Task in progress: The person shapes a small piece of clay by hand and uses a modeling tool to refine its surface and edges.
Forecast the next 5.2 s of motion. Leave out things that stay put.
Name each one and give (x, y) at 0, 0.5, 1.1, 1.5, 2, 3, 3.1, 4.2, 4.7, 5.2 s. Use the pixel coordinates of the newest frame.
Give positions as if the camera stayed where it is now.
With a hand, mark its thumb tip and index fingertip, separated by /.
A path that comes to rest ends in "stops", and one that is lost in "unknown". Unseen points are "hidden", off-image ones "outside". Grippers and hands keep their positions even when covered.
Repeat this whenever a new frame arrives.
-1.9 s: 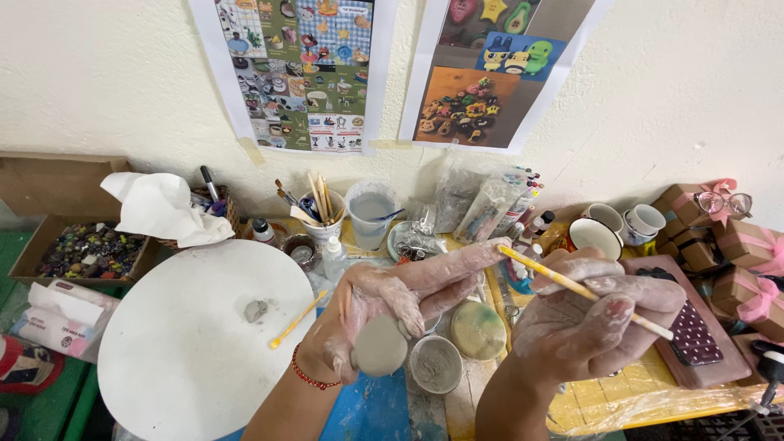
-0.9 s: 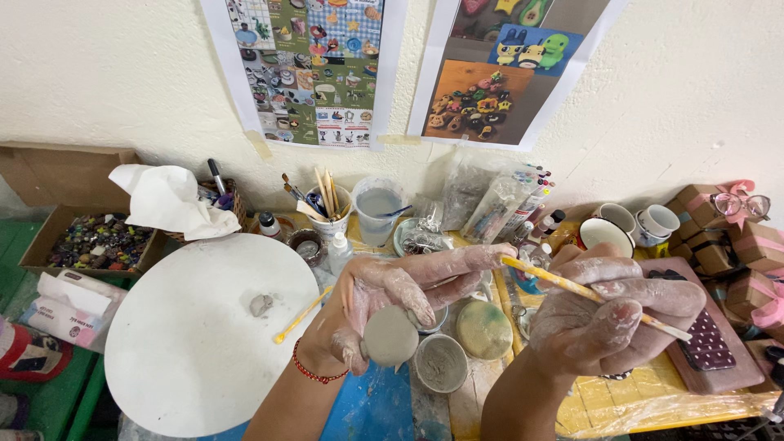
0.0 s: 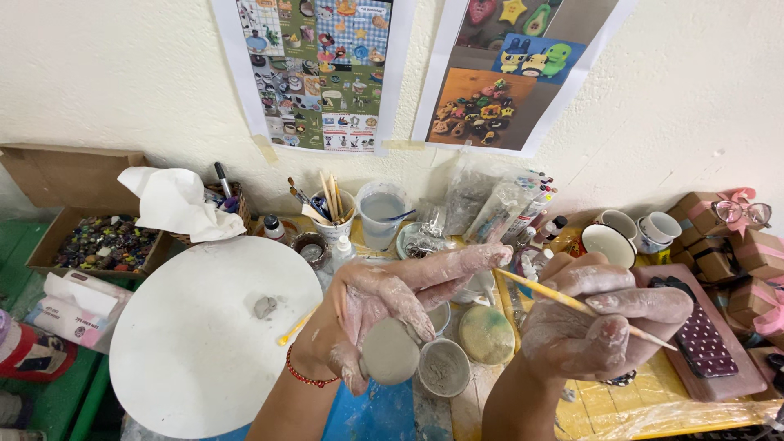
round gray clay piece: (390, 352) (396, 349) (398, 340) (397, 342) (393, 334) (396, 316) (397, 316) (399, 324) stops
yellow clay modeling tool: (586, 309) (588, 296) (594, 298) (589, 290) (582, 295) (596, 303) (593, 303) (591, 284) (575, 287) (582, 300)
left hand: (346, 398)/(426, 336) (359, 396)/(434, 331) (370, 391)/(436, 326) (359, 389)/(436, 325) (357, 378)/(430, 319) (365, 355)/(430, 306) (366, 352)/(430, 305) (364, 364)/(431, 314) (364, 366)/(430, 315) (361, 361)/(428, 315)
right hand: (627, 320)/(623, 298) (631, 300)/(622, 284) (636, 295)/(629, 288) (628, 291)/(618, 285) (626, 297)/(617, 280) (635, 303)/(630, 295) (632, 300)/(627, 291) (638, 290)/(609, 280) (609, 283)/(609, 276) (614, 295)/(616, 284)

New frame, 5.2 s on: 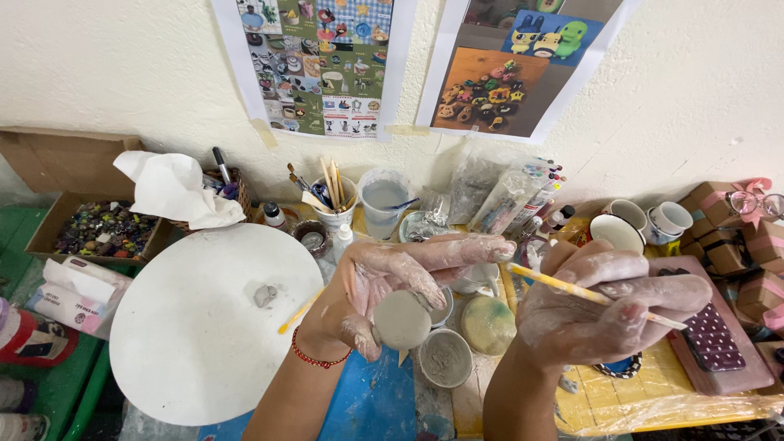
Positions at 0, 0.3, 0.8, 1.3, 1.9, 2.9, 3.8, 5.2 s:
round gray clay piece: (402, 321) (396, 314) (397, 311) (398, 312) (390, 310) (392, 315) (392, 300) (402, 290)
yellow clay modeling tool: (597, 296) (602, 295) (610, 303) (596, 286) (586, 286) (590, 268) (590, 268) (585, 272)
left hand: (365, 362)/(436, 312) (362, 354)/(433, 301) (365, 350)/(430, 299) (363, 349)/(431, 299) (356, 346)/(430, 297) (358, 355)/(427, 301) (363, 338)/(427, 284) (376, 330)/(436, 275)
right hand: (632, 293)/(634, 281) (637, 297)/(639, 285) (647, 299)/(645, 296) (635, 284)/(629, 279) (620, 289)/(629, 278) (625, 265)/(613, 259) (637, 268)/(614, 263) (619, 274)/(619, 269)

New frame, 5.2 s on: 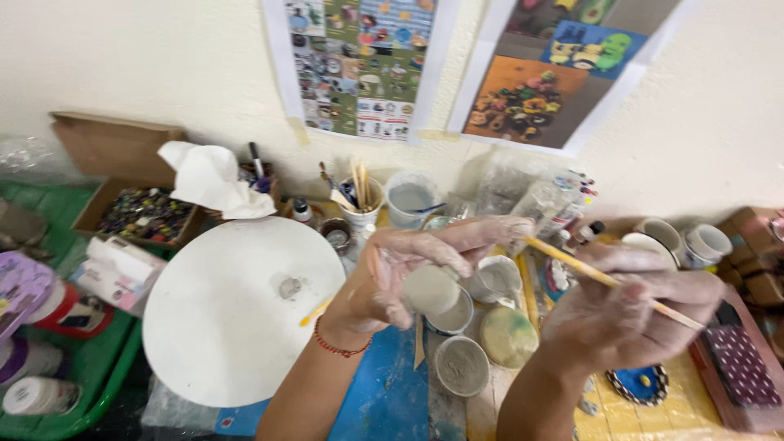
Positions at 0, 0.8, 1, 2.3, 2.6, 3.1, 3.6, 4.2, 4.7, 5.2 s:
round gray clay piece: (430, 290) (453, 297) (459, 293) (459, 308) (459, 305) (459, 303) (456, 298) stops
yellow clay modeling tool: (612, 283) (596, 324) (602, 322) (589, 335) (609, 337) (614, 340) (594, 326) (577, 315) (595, 322) (618, 320)
left hand: (404, 327)/(463, 277) (474, 327)/(450, 259) (477, 322)/(455, 259) (477, 341)/(464, 271) (477, 332)/(462, 271) (474, 333)/(460, 269) (472, 326)/(455, 263) (469, 336)/(454, 262) (470, 331)/(454, 263) (472, 327)/(455, 261)
right hand: (649, 287)/(648, 282) (647, 321)/(611, 313) (654, 322)/(617, 309) (625, 335)/(610, 314) (644, 343)/(626, 315) (657, 341)/(634, 315) (639, 327)/(619, 303) (617, 309)/(605, 290) (636, 319)/(614, 299) (650, 315)/(632, 298)

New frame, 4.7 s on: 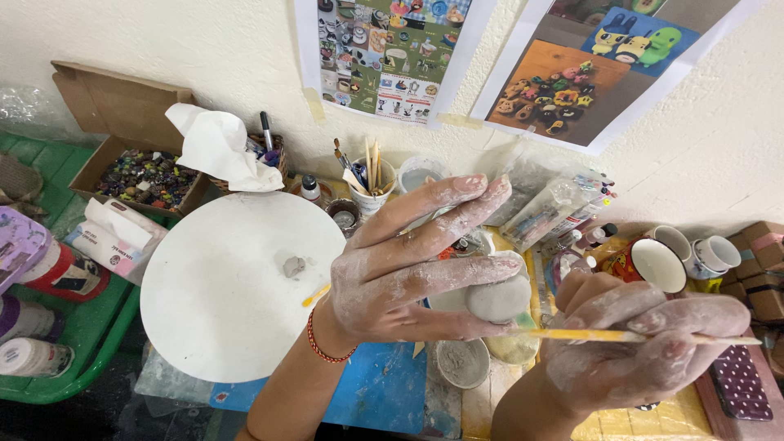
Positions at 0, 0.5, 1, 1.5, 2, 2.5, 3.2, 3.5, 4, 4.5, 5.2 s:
round gray clay piece: (499, 296) (498, 294) (449, 348) (441, 347) (426, 334) (426, 341) (420, 336) (417, 342) (447, 344) (459, 347) (470, 340)
yellow clay modeling tool: (637, 337) (658, 337) (630, 283) (603, 259) (615, 256) (593, 268) (583, 272) (587, 277) (657, 334) (654, 340) (656, 329)
left hand: (507, 334)/(504, 260) (510, 330)/(505, 258) (421, 402)/(482, 325) (396, 386)/(480, 337) (376, 376)/(466, 318) (372, 381)/(466, 325) (373, 374)/(460, 320) (366, 375)/(458, 325) (407, 395)/(478, 330) (425, 399)/(486, 327) (456, 393)/(501, 305)
right hand: (687, 339)/(660, 315) (697, 336)/(675, 315) (666, 295)/(650, 272) (643, 262)/(610, 260) (650, 274)/(624, 260) (624, 283)/(610, 263) (612, 293)/(602, 279) (610, 295)/(606, 280) (685, 354)/(690, 331) (703, 370)/(709, 338) (697, 359)/(668, 328)

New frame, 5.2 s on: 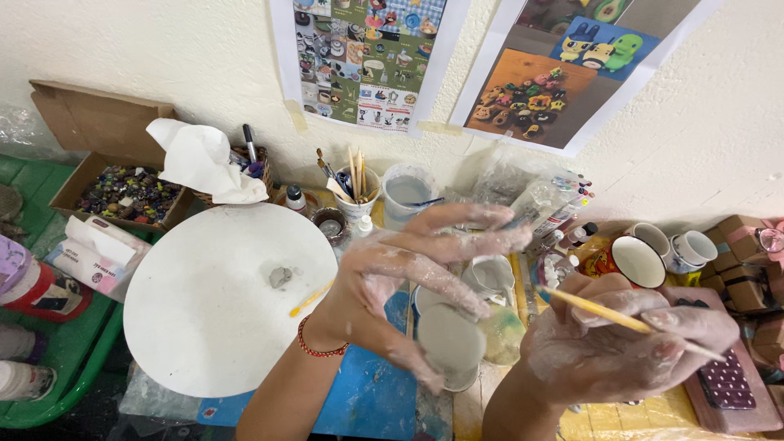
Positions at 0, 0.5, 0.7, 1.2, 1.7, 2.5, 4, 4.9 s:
round gray clay piece: (450, 339) (481, 310) (480, 303) (478, 306) (477, 307) (477, 315) (470, 325) (464, 301)
yellow clay modeling tool: (631, 322) (598, 398) (575, 400) (560, 399) (577, 396) (587, 399) (556, 305) (587, 353)
left hand: (438, 391)/(478, 304) (492, 346)/(488, 273) (491, 340)/(488, 272) (483, 347)/(485, 273) (489, 344)/(485, 274) (482, 352)/(483, 279) (477, 366)/(475, 286) (471, 340)/(469, 268)
right hand: (669, 349)/(642, 321) (597, 403)/(590, 371) (546, 407)/(568, 379) (531, 400)/(567, 375) (546, 408)/(571, 375) (570, 403)/(588, 375) (598, 304)/(561, 305) (632, 388)/(590, 349)

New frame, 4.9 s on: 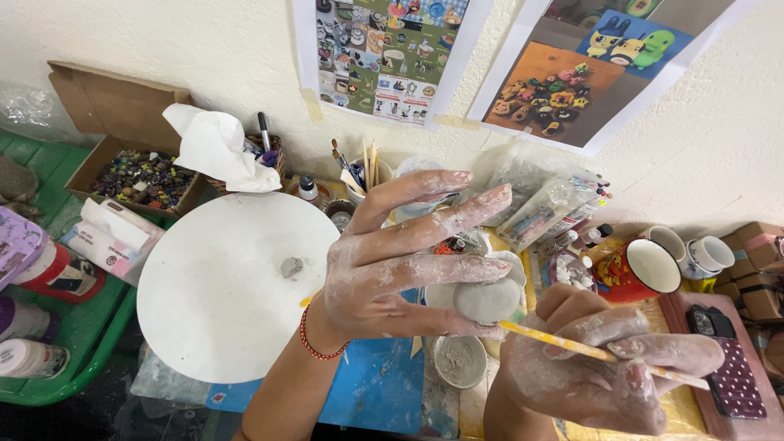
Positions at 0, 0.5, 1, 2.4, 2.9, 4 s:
round gray clay piece: (486, 298) (483, 301) (484, 299) (487, 305) (501, 316) (502, 320)
yellow clay modeling tool: (603, 354) (592, 334) (594, 331) (566, 316) (540, 313) (527, 281)
left hand: (491, 337)/(494, 263) (492, 337)/(488, 261) (489, 336)/(488, 263) (496, 341)/(496, 266) (497, 355)/(509, 281) (494, 360)/(505, 282)
right hand: (649, 390)/(607, 350) (663, 393)/(592, 340) (657, 385)/(588, 342) (615, 296)/(584, 299) (569, 270)/(540, 278) (547, 264)/(524, 270)

